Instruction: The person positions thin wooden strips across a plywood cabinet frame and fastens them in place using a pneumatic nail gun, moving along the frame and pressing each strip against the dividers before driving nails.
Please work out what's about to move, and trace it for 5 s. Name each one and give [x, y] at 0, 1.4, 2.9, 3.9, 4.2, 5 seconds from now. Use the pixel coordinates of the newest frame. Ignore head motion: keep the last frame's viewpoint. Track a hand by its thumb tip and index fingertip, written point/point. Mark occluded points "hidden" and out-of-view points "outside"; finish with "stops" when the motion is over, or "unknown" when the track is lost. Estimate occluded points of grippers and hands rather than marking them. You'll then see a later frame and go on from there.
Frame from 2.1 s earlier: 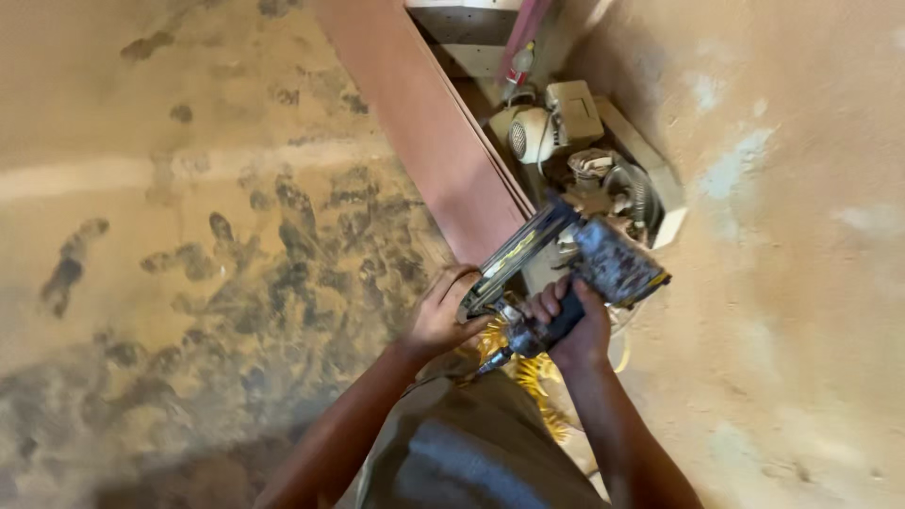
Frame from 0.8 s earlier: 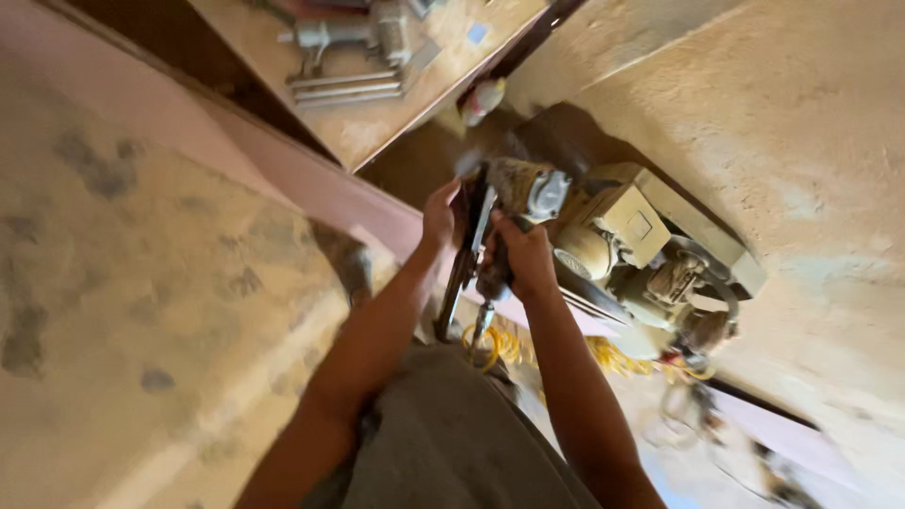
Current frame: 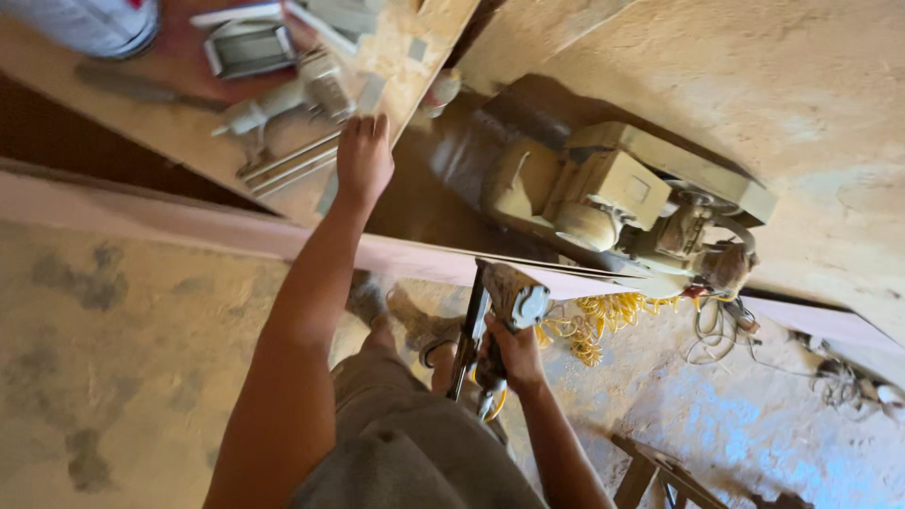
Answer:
worn pneumatic nail gun with yellow trim: [498, 314] [686, 491] outside outside outside outside
silver strip of nails: [371, 95] [718, 470] outside hidden hidden hidden
left hand: [383, 136]/[383, 111] [687, 440]/[685, 432] outside outside outside outside
right hand: [485, 311]/[485, 320] outside/[668, 492] outside outside outside outside

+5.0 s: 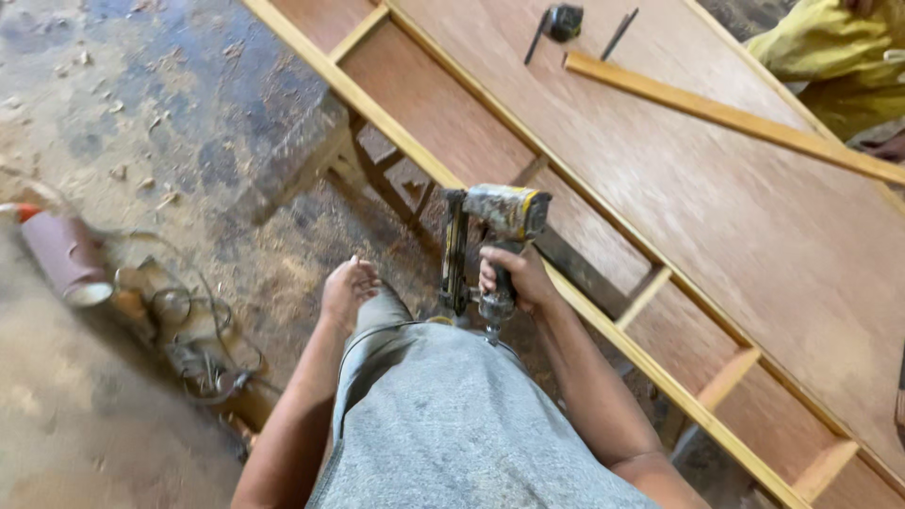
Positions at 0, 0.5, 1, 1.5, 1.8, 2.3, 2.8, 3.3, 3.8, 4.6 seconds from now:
worn pneumatic nail gun with yellow trim: [489, 238] [402, 106] [376, 80] [379, 74] [397, 84] [399, 81] [408, 81] [410, 73] [410, 73] [410, 65]
short pale wooden divider strip: [359, 34] outside outside outside outside [380, 4] outside outside outside outside
left hand: [354, 255]/[370, 264] [345, 32]/[345, 22] [381, 56]/[379, 62] [383, 62]/[384, 63] [382, 77]/[380, 71] [379, 82]/[385, 70] [430, 43]/[416, 41] [433, 33]/[420, 31] [434, 30]/[420, 32] [433, 17]/[419, 16]
right hand: [485, 252]/[486, 258] [394, 116]/[392, 117] [370, 89]/[365, 96] [369, 83]/[366, 91] [387, 95]/[383, 99] [388, 93]/[385, 99] [398, 93]/[398, 100] [398, 86]/[401, 93] [400, 86]/[403, 92] [399, 80]/[400, 84]

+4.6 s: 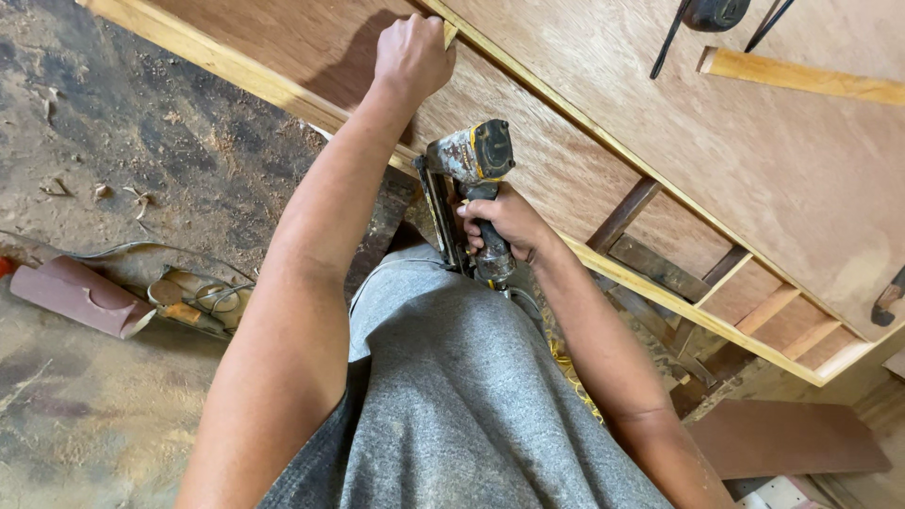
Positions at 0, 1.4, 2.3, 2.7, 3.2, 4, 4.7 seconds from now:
worn pneumatic nail gun with yellow trim: [467, 178] [465, 160] [470, 134] [472, 136] [461, 125] [487, 141] [495, 116]
left hand: [458, 41]/[435, 39] [419, 109]/[396, 103] [444, 90]/[424, 79] [449, 81]/[423, 79] [422, 176]/[422, 183] [452, 202]/[435, 215] [487, 194]/[470, 194]
right hand: [463, 210]/[461, 207] [462, 190]/[451, 184] [467, 165]/[470, 167] [468, 167]/[460, 167] [459, 156]/[453, 158] [496, 159]/[470, 165] [503, 117]/[497, 145]

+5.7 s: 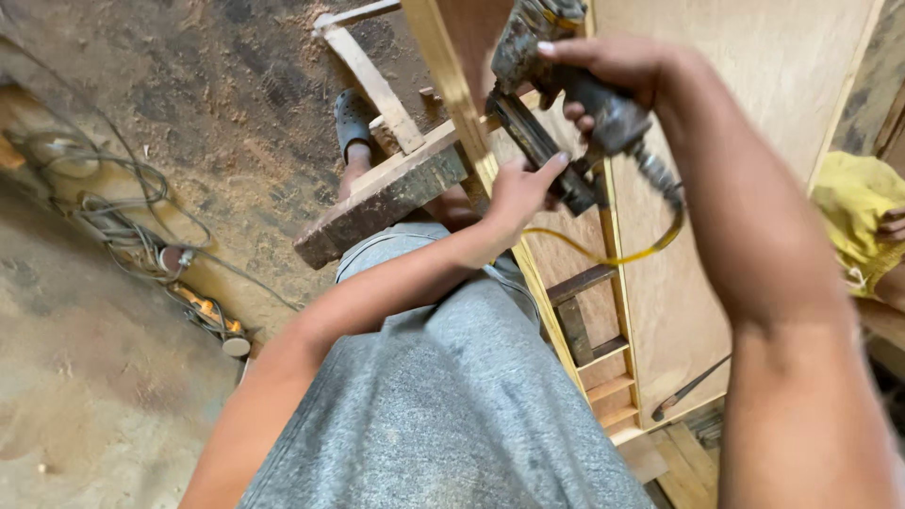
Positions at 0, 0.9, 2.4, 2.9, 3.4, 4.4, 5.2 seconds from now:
worn pneumatic nail gun with yellow trim: [552, 88] [548, 240] [546, 142] [549, 142] [584, 178] [530, 160] [534, 101]
left hand: [566, 158]/[560, 173] [533, 94]/[518, 75] [514, 96]/[513, 78] [510, 91]/[509, 76] [510, 149]/[496, 121] [482, 125]/[481, 105] [518, 75]/[517, 90]
right hand: [542, 51]/[539, 95] [550, 254]/[527, 245] [541, 186]/[566, 141] [536, 179]/[563, 147] [565, 200]/[563, 182] [533, 173]/[535, 142] [493, 126]/[528, 122]

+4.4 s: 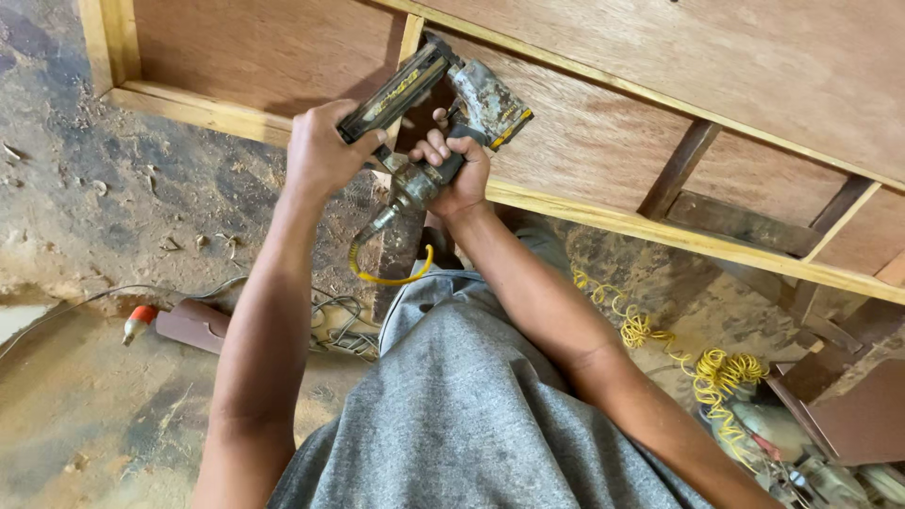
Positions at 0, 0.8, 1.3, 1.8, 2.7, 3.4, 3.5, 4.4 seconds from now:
worn pneumatic nail gun with yellow trim: [450, 119] [370, 86] [368, 78] [578, 209] [766, 276] [773, 269] [762, 259] [741, 224]
short dark wooden divider strip: [677, 170] [677, 170] [677, 170] [677, 170] [681, 154] [685, 155] [687, 159] [709, 163]
left hand: [381, 135]/[369, 120] [324, 92]/[352, 93] [327, 75]/[353, 80] [466, 216]/[477, 183] [685, 150]/[648, 129] [680, 152]/[654, 156] [685, 153]/[657, 156] [700, 155]/[680, 152]
right hand: [450, 133]/[435, 102] [362, 140]/[397, 100] [352, 128]/[388, 89] [566, 243]/[569, 243] [746, 311]/[749, 301] [746, 296]/[749, 308] [739, 292]/[742, 293] [730, 248]/[739, 252]

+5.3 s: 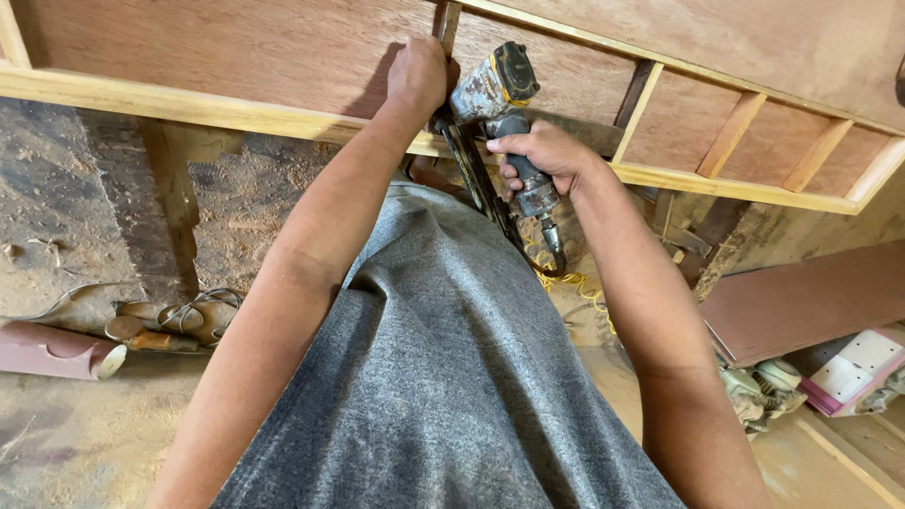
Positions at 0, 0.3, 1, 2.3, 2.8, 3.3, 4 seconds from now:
worn pneumatic nail gun with yellow trim: [493, 116] [495, 116] [489, 104] [460, 74] [513, 144] [505, 75] [502, 64]
left hand: [448, 38]/[437, 48] [460, 54]/[437, 56] [431, 99]/[431, 115] [523, 104]/[556, 112] [507, 181]/[523, 168] [460, 36]/[434, 39] [448, 47]/[426, 44]
right hand: [490, 147]/[503, 150] [491, 148]/[504, 151] [494, 105]/[499, 143] [413, 62]/[466, 93] [504, 190]/[514, 159] [543, 129]/[529, 77] [518, 122]/[505, 49]

